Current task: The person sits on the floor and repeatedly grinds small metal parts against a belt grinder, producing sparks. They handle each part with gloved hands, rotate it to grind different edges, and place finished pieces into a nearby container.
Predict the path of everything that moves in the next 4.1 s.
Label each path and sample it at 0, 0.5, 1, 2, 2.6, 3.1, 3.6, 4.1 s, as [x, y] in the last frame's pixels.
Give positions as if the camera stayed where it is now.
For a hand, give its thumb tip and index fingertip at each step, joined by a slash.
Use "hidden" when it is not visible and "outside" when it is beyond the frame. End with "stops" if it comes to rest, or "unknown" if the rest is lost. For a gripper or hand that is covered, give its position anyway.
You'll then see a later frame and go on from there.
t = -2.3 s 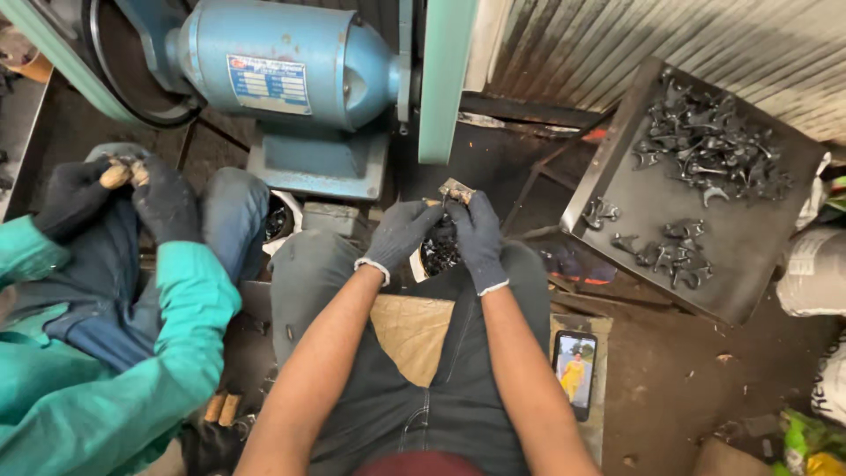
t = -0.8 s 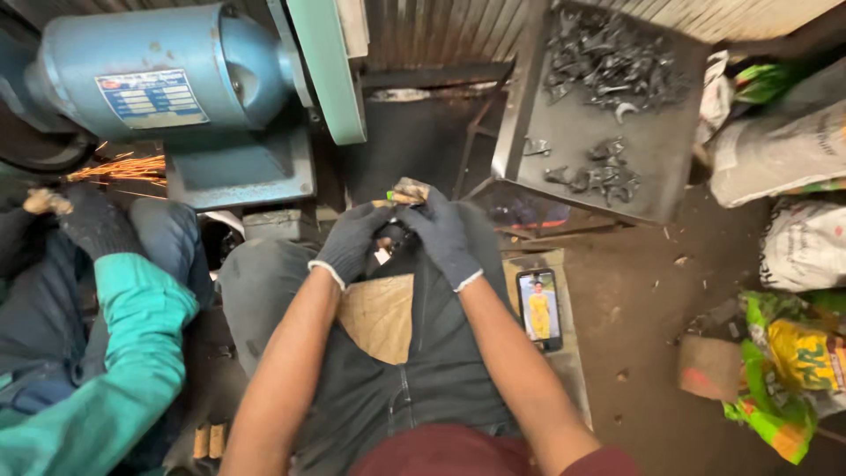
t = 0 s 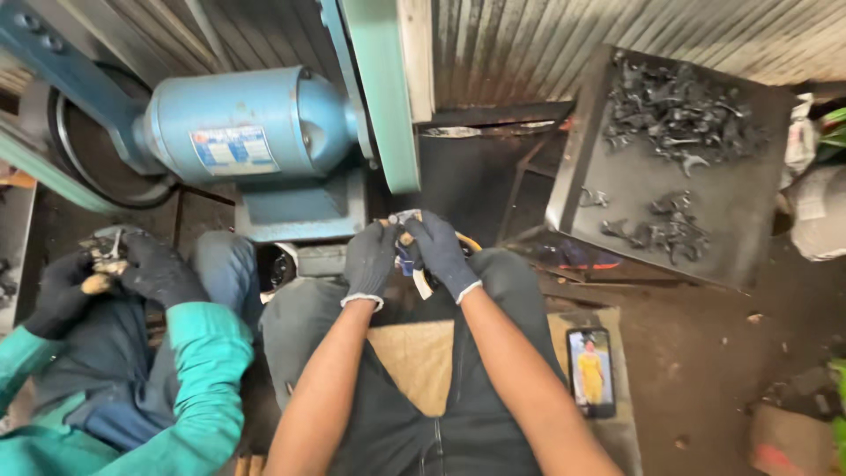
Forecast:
small forked metal part: [404, 217] [424, 206] [406, 208] [408, 207] [430, 207] [420, 222] [402, 211] [420, 205]
short wooden peg handle: [383, 223] [409, 212] [387, 210] [393, 212] [395, 214] [397, 215] [387, 215] [407, 210]
worn wooden holder: [407, 237] [432, 223] [419, 215] [426, 220] [443, 213] [437, 220] [409, 228] [430, 211]
left hand: [397, 219]/[389, 227] [421, 209]/[420, 223] [403, 215]/[400, 220] [405, 214]/[411, 221] [422, 207]/[421, 217] [406, 231]/[402, 217] [396, 217]/[391, 225] [417, 216]/[412, 230]
right hand: [410, 217]/[404, 218] [441, 210]/[437, 208] [421, 219]/[414, 216] [423, 214]/[422, 219] [437, 217]/[434, 219] [429, 224]/[424, 224] [412, 215]/[412, 219] [432, 205]/[429, 206]

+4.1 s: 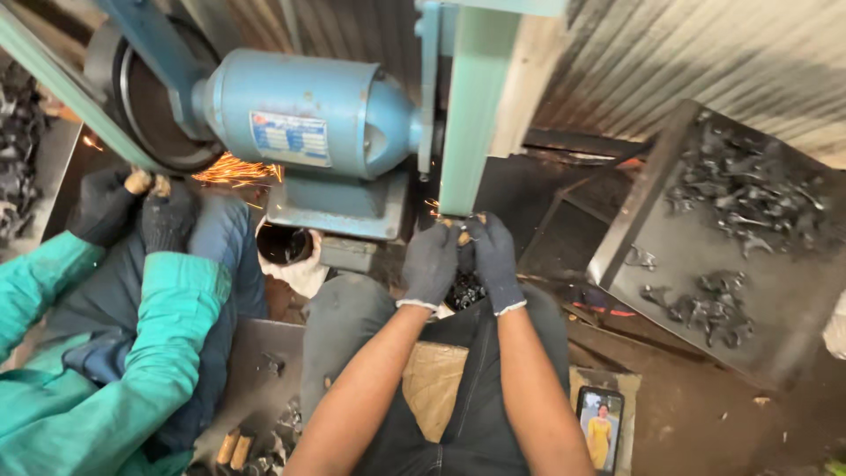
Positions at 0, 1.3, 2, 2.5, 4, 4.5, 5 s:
small forked metal part: [460, 221] [465, 270] [462, 231] [452, 223] [473, 215] hidden hidden
small forked metal part: [640, 258] [640, 258] [640, 258] [640, 258] [640, 258] [579, 260] [515, 262]
worn wooden holder: [469, 230] [462, 252] [456, 223] hidden [497, 199] hidden hidden
left hand: [454, 231]/[445, 243] [454, 271]/[460, 273] [447, 241]/[449, 243] [445, 225]/[437, 239] [467, 231]/[477, 231] [463, 270]/[455, 260] [492, 260]/[483, 252]
right hand: [473, 225]/[469, 224] [455, 294]/[453, 254] [453, 246]/[445, 228] [446, 233]/[440, 218] [483, 210]/[487, 196] [609, 257]/[614, 245] unknown

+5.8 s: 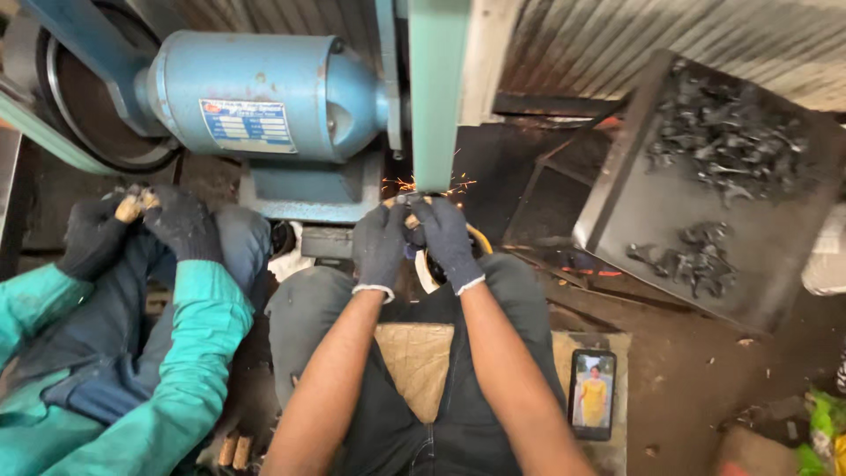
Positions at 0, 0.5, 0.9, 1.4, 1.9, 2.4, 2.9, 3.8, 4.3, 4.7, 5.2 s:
small forked metal part: [414, 200] [472, 201] [443, 227] [423, 205] [447, 201] [430, 225] [417, 203] [470, 202] [439, 254] [430, 210] [442, 218]
short wooden peg handle: [393, 202] [451, 196] [424, 209] [409, 206] [407, 211] [405, 217] [422, 208] [452, 194] [440, 199] [430, 203] [419, 208]
worn wooden holder: [414, 219] [476, 214] [454, 224] [435, 226] [460, 206] [452, 219] [427, 220] [485, 201] [433, 235] [426, 204] [436, 205]
left hand: [405, 203]/[401, 215] [455, 209]/[449, 210] [438, 227]/[425, 224] [420, 208]/[419, 217] [440, 206]/[435, 215] [420, 222]/[416, 224] [416, 207]/[408, 218] [460, 207]/[450, 217] [433, 244]/[435, 241] [418, 217]/[425, 221] [429, 221]/[426, 228]
right hand: [422, 208]/[419, 213] [475, 211]/[471, 206] [447, 232]/[448, 222] [436, 210]/[434, 208] [452, 210]/[450, 210] [442, 225]/[439, 223] [435, 205]/[430, 208] [476, 207]/[474, 196] [435, 264]/[428, 229] [423, 225]/[417, 212] [433, 234]/[427, 205]

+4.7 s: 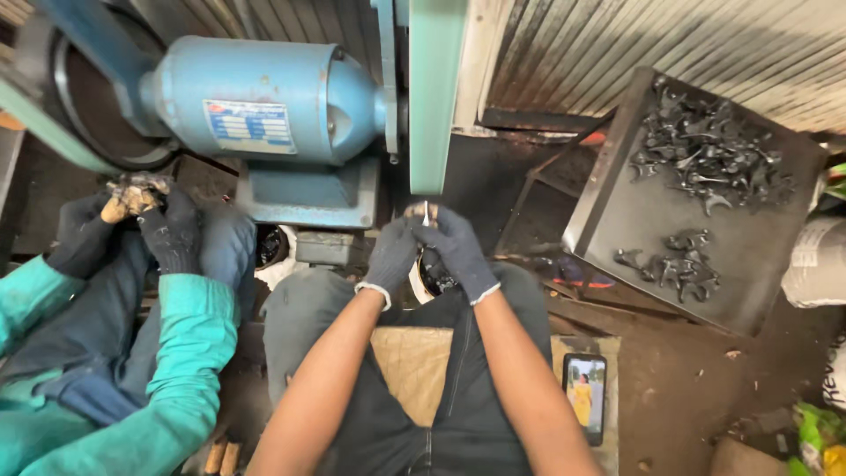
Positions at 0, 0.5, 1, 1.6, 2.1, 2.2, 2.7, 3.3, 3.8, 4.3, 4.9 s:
small forked metal part: [426, 213] [439, 219] [423, 204] [430, 209] [441, 223] [443, 223] [450, 199] hidden hidden hidden hidden
small forked metal part: [629, 258] [629, 258] [629, 258] [629, 258] [629, 258] [629, 258] [629, 258] [627, 216] [451, 263] [418, 211] [445, 206]
short wooden peg handle: [426, 207] [414, 212] [407, 205] [418, 217] [427, 226] [427, 224] [425, 209] [471, 248] [432, 240] [393, 213] [422, 209]
worn wooden holder: [422, 209] [432, 208] [435, 203] [444, 206] [452, 209] [467, 208] [463, 188] [462, 224] [460, 255] [414, 230] [445, 225]
left hand: [414, 222]/[420, 226] [424, 225]/[421, 232] [419, 200]/[411, 215] [418, 220]/[427, 223] [434, 233]/[425, 241] [433, 231]/[428, 239] [432, 227]/[437, 221] [479, 267]/[475, 252] [445, 262]/[440, 234] [408, 211]/[396, 223] [436, 212]/[433, 225]
right hand: [419, 229]/[413, 217] [429, 236]/[422, 209] [423, 224]/[415, 202] [419, 217]/[413, 207] [448, 226]/[451, 207] [452, 225]/[460, 198] [462, 203]/[464, 187] [614, 230]/[620, 224] [449, 257]/[453, 246] [418, 216]/[415, 220] [453, 216]/[451, 212]

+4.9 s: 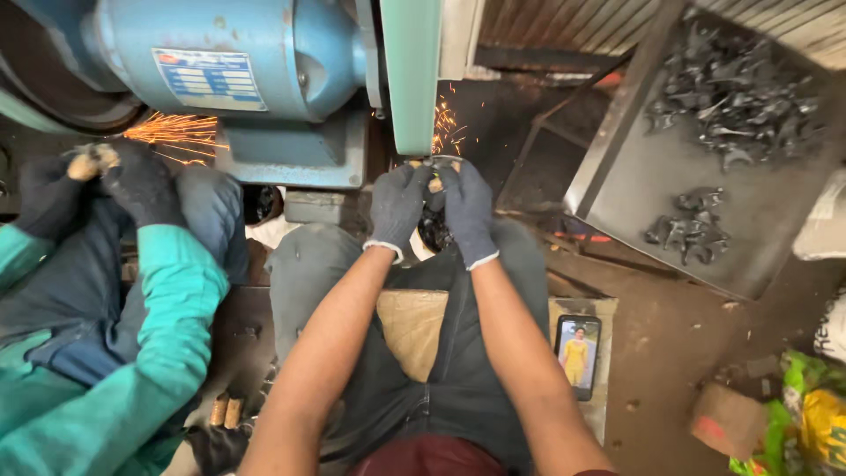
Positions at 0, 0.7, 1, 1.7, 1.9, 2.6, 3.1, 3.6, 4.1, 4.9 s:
small forked metal part: [438, 163] [422, 161] [460, 176] [413, 163] [418, 166] [427, 180] [422, 185] [421, 185] [410, 165] [440, 160]
short wooden peg handle: [414, 164] [406, 159] [440, 164] [396, 165] [400, 163] [410, 170] [399, 178] [396, 171] [394, 162] [400, 175]
worn wooden holder: [439, 181] [431, 177] [483, 173] [426, 182] [427, 184] [439, 177] [437, 179] [436, 185] [415, 184] [430, 183]
left hand: [429, 168]/[427, 181] [420, 159]/[415, 168] [448, 182]/[430, 189] [410, 165]/[415, 170] [413, 168]/[407, 182] [417, 191]/[410, 181] [410, 184]/[415, 179] [402, 181]/[399, 188] [406, 168]/[398, 177] [437, 166]/[433, 176]
right hand: [448, 171]/[446, 167] [436, 165]/[431, 158] [465, 179]/[465, 167] [428, 167]/[426, 167] [429, 179]/[425, 176] [433, 179]/[423, 180] [418, 195]/[431, 180] [419, 191]/[428, 191] [418, 170]/[416, 176] [456, 160]/[453, 165]

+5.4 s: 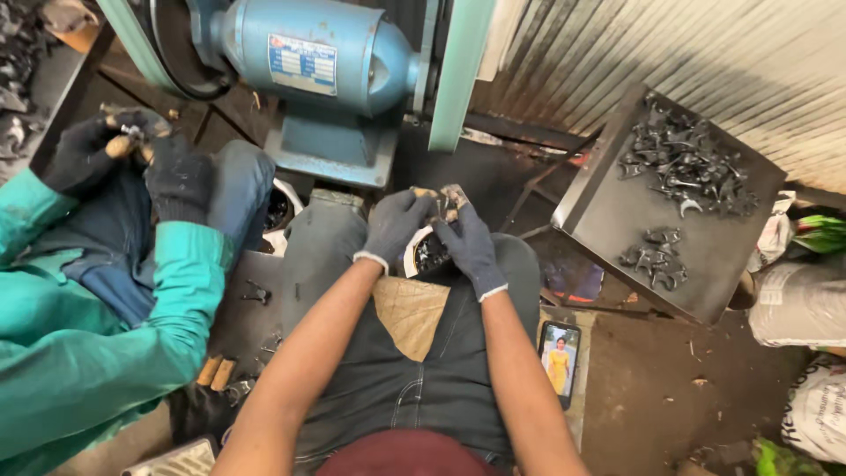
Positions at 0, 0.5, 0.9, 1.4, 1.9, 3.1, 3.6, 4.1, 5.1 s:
small forked metal part: [442, 202] [436, 186] [435, 180] [440, 179] [442, 205] [455, 176] hidden hidden hidden
short wooden peg handle: [423, 193] [421, 188] [420, 184] [419, 179] hidden [439, 182] [460, 260] [473, 269] [447, 227]
worn wooden holder: [453, 197] [432, 179] [439, 178] [447, 177] [439, 193] [477, 161] [582, 228] [639, 288] hidden
left hand: [432, 202]/[426, 209] [428, 189]/[432, 201] [428, 188]/[431, 191] [426, 183]/[423, 188] [432, 200]/[431, 210] [444, 200]/[453, 189] [458, 267]/[458, 276] [472, 292]/[480, 274] [451, 251]/[451, 245]
right hand: [437, 225]/[448, 201] [429, 201]/[425, 183] [434, 187]/[428, 185] [429, 190]/[426, 182] [431, 217]/[431, 191] [465, 164]/[470, 155] [565, 241]/[581, 229] [609, 290]/[640, 288] [440, 255]/[458, 235]

